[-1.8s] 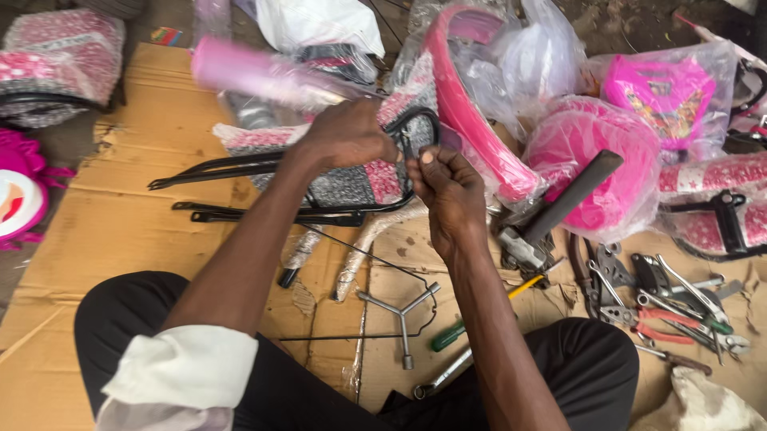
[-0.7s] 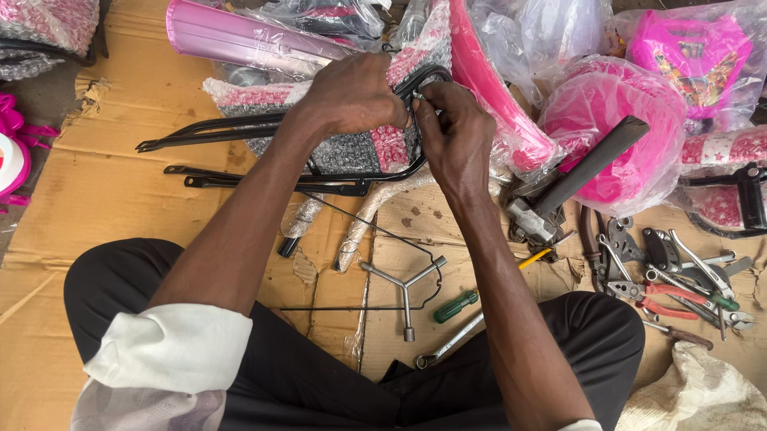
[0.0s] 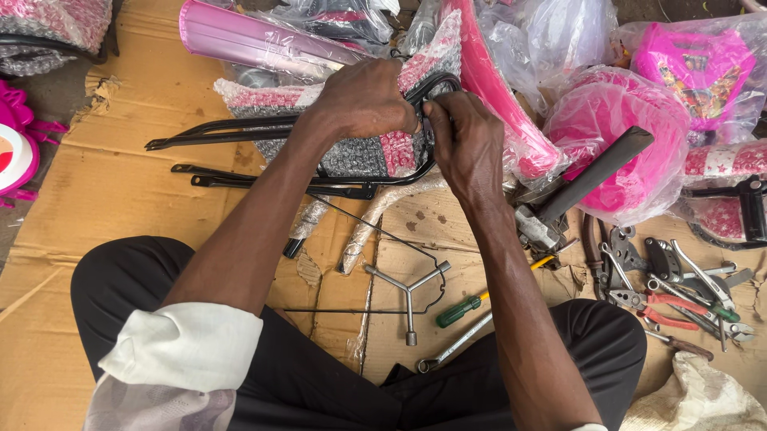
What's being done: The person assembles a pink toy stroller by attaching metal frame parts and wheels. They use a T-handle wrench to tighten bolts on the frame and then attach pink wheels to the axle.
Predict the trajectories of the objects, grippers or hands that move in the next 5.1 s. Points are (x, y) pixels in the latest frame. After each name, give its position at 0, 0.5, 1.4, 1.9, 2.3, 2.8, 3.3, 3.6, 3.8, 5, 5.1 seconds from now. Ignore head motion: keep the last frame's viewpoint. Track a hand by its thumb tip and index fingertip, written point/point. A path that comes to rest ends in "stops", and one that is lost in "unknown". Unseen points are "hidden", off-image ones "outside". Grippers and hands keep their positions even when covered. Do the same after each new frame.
left hand: (408, 135)/(391, 90) (404, 135)/(390, 87) (399, 136)/(387, 94) (402, 126)/(387, 113) (404, 133)/(387, 95) (401, 134)/(386, 106) (400, 135)/(385, 102) (402, 136)/(384, 118) (403, 134)/(385, 109) (407, 131)/(385, 111) (398, 132)/(381, 122)
right hand: (430, 104)/(435, 109) (430, 108)/(435, 104) (430, 111)/(445, 101) (436, 105)/(441, 110) (429, 110)/(438, 106) (432, 111)/(440, 105) (443, 134)/(444, 131) (439, 151)/(441, 138) (432, 150)/(434, 140) (433, 143)/(437, 152) (441, 139)/(440, 152)

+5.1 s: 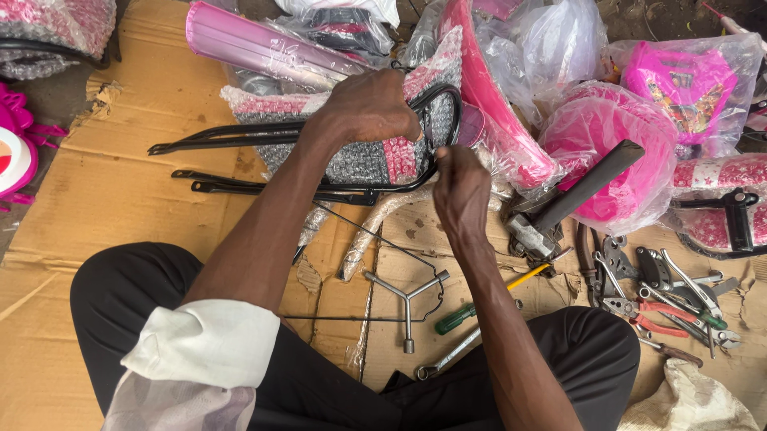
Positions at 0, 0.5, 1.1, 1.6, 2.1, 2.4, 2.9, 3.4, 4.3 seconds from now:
Y-shaped metal socket wrench: (407, 296) (407, 296) (407, 296) (407, 296) (407, 296) (407, 296) (407, 296) (407, 296) (419, 278)
left hand: (402, 141)/(386, 131) (408, 142)/(388, 128) (402, 141)/(385, 131) (402, 143)/(384, 133) (402, 141)/(388, 127) (401, 143)/(386, 129) (406, 144)/(391, 113) (418, 142)/(393, 114) (419, 139)/(422, 61)
right hand: (443, 149)/(441, 162) (434, 151)/(438, 151) (430, 158)/(435, 150) (453, 172)/(442, 155) (436, 169)/(442, 160) (434, 154)/(439, 160) (434, 156)/(434, 158) (437, 129)/(438, 127) (425, 285)/(404, 277)

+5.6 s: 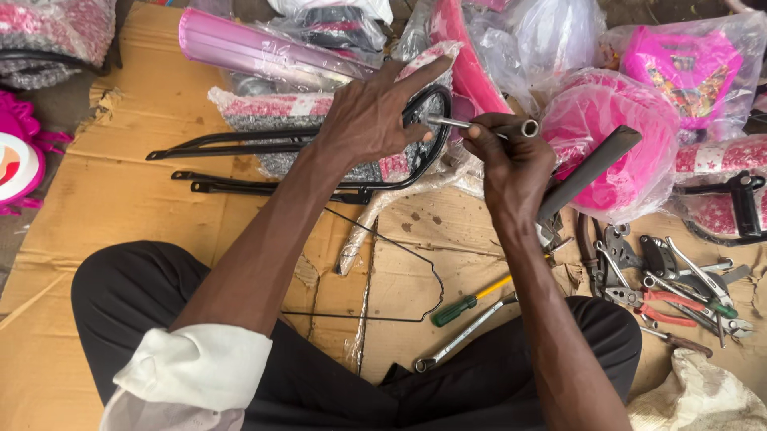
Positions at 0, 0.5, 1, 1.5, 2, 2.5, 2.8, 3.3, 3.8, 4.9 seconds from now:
Y-shaped metal socket wrench: (485, 128) (481, 129) (466, 131) (461, 135) (462, 131) (460, 135) (470, 131) (468, 135) (464, 131) (471, 140)
left hand: (426, 138)/(442, 59) (428, 136)/(444, 111) (409, 120)/(425, 117) (402, 127)/(425, 117) (408, 128)/(423, 118) (407, 123)/(422, 111) (421, 124)/(428, 110) (432, 137)/(428, 113) (427, 129)/(431, 110) (410, 117)/(424, 113)
right hand: (473, 128)/(475, 121) (468, 129)/(470, 118) (486, 141)/(508, 119) (471, 147)/(496, 129) (475, 146)/(496, 132) (463, 150)/(497, 140) (493, 111)/(485, 158) (486, 113)/(475, 159) (494, 107)/(480, 152) (470, 131)/(478, 150)

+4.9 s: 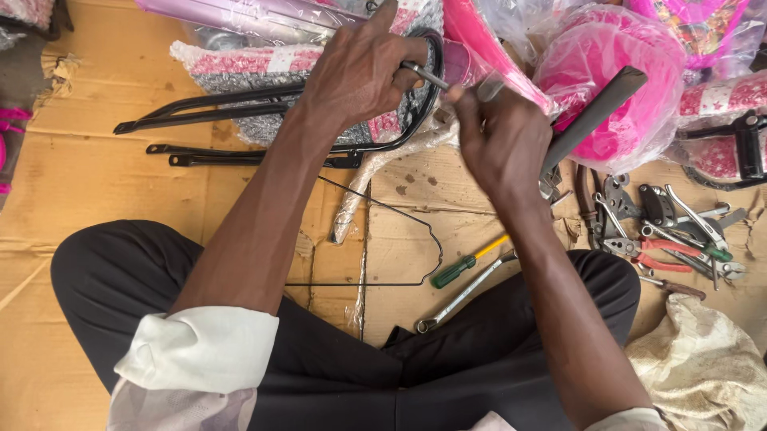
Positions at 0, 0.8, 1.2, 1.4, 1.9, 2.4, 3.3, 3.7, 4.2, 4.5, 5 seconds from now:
Y-shaped metal socket wrench: (465, 95) (467, 86) (458, 88) (455, 88) (481, 86) (473, 130) (461, 128) stops
left hand: (397, 73)/(412, 67) (411, 77)/(421, 68) (397, 80)/(412, 70) (390, 80)/(408, 68) (401, 102)/(423, 44) (396, 99)/(426, 24) stops
right hand: (463, 83)/(472, 106) (457, 80)/(463, 93) (479, 66)/(470, 84) (462, 110)/(476, 67) (473, 92)/(475, 89) (462, 130)/(467, 124) (461, 121)/(459, 128) (463, 139)/(458, 113) (447, 121)/(456, 156) (452, 120)/(494, 107) (464, 117)/(489, 119)

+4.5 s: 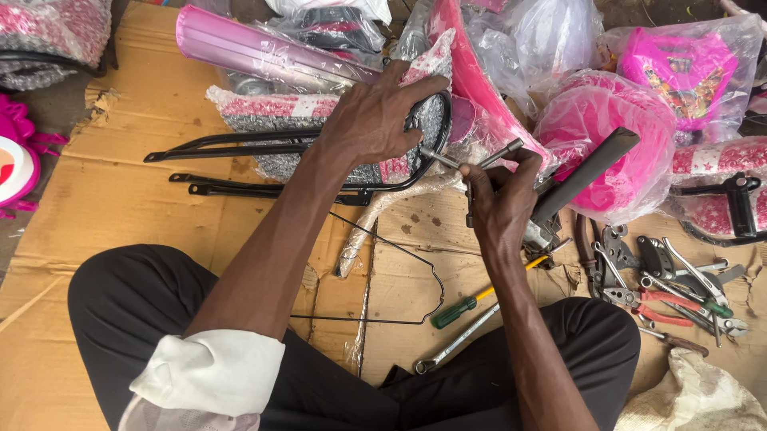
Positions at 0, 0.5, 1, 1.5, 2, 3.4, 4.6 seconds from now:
Y-shaped metal socket wrench: (470, 171) (467, 168) (467, 167) (462, 167) (465, 170) (500, 153) (461, 133)
left hand: (417, 139)/(442, 77) (413, 140)/(439, 78) (417, 139)/(441, 76) (416, 140)/(437, 78) (418, 137)/(440, 76) (416, 136)/(403, 45) (412, 134)/(393, 73)
right hand: (461, 162)/(501, 152) (473, 159)/(496, 162) (464, 161)/(466, 195) (475, 170)/(482, 140) (475, 145)/(462, 185) (486, 151)/(485, 145) (451, 145)/(446, 123)

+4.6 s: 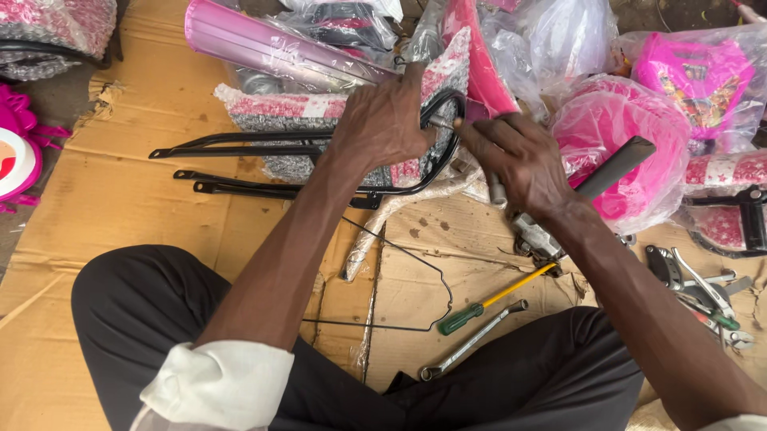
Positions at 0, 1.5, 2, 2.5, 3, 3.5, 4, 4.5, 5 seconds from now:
bubble-wrapped seat with black metal frame: (338, 146) outside (404, 110) (430, 62) (402, 73) (392, 73) (385, 69) (385, 66) (376, 60)
Y-shaped metal socket wrench: (482, 139) (461, 273) stops
left hand: (427, 137)/(409, 73) outside (306, 179)/(336, 158) (362, 47)/(309, 19) (356, 46)/(309, 42) (333, 37)/(321, 42) (288, 38)/(302, 13) (366, 82)/(371, 41) (352, 94)/(358, 31)
right hand: (468, 149)/(463, 126) (498, 168)/(492, 145) (529, 103)/(505, 98) outside outside (491, 33)/(455, 50) (449, 41)/(421, 45) (428, 65)/(420, 60) (423, 112)/(421, 88)

